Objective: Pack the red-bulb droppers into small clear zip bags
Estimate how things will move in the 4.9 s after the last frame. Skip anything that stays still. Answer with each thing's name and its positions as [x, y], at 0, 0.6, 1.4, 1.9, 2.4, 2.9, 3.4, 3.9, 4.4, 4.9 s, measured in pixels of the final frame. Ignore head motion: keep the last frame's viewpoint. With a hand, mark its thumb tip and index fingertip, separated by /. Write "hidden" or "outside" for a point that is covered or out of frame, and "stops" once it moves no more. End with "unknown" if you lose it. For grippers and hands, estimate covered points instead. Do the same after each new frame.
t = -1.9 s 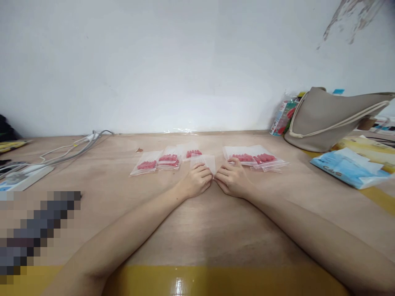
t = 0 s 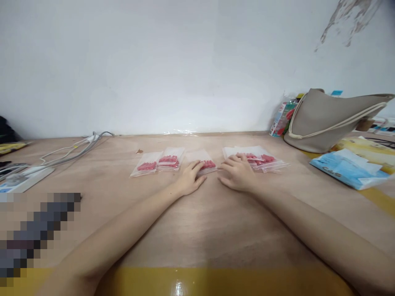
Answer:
clear zip bag of red-bulb droppers: [202, 160] [202, 162] [202, 162] [203, 162] [203, 162] [204, 163] [202, 163] [216, 158] [220, 157] [219, 155]
clear zip bag of red-bulb droppers: [170, 156] [170, 156] [170, 156] [170, 156] [170, 156] [170, 156] [170, 156] [171, 156] [173, 156] [197, 160]
left hand: [205, 176]/[205, 163] [195, 175]/[201, 174] [213, 170]/[212, 173] [212, 170]/[211, 171] [211, 169]/[210, 172] [204, 170]/[202, 172] [191, 170]/[188, 175] [186, 165]/[185, 154] [176, 161]/[177, 160] [213, 172]/[213, 163]
right hand: [221, 174]/[220, 170] [216, 167]/[215, 170] [216, 168]/[217, 171] [218, 168]/[216, 171] [215, 167]/[218, 171] [218, 168]/[220, 171] [219, 169]/[220, 171] [226, 159]/[222, 160] [225, 168]/[226, 161] [223, 170]/[218, 166]

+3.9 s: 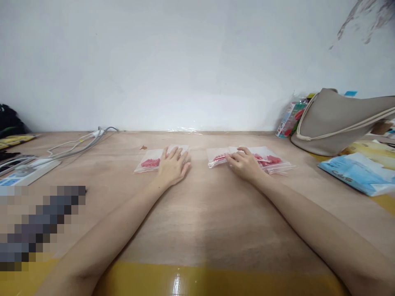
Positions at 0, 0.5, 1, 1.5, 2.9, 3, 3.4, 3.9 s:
clear zip bag of red-bulb droppers: [175, 154] [176, 154] [201, 158] [201, 161] [200, 158] [200, 158] stops
left hand: [190, 164]/[188, 152] [179, 159]/[181, 158] [217, 171]/[217, 162] [204, 172]/[201, 162] [208, 167]/[209, 169] [208, 167]/[208, 169] [197, 166]/[195, 168] [192, 169]/[191, 170]
right hand: [230, 159]/[226, 160] [229, 168]/[230, 161] [227, 170]/[222, 165] [220, 168]/[217, 165] [212, 166]/[214, 169] [213, 165]/[215, 169] [216, 165]/[217, 168] [215, 166]/[214, 165]

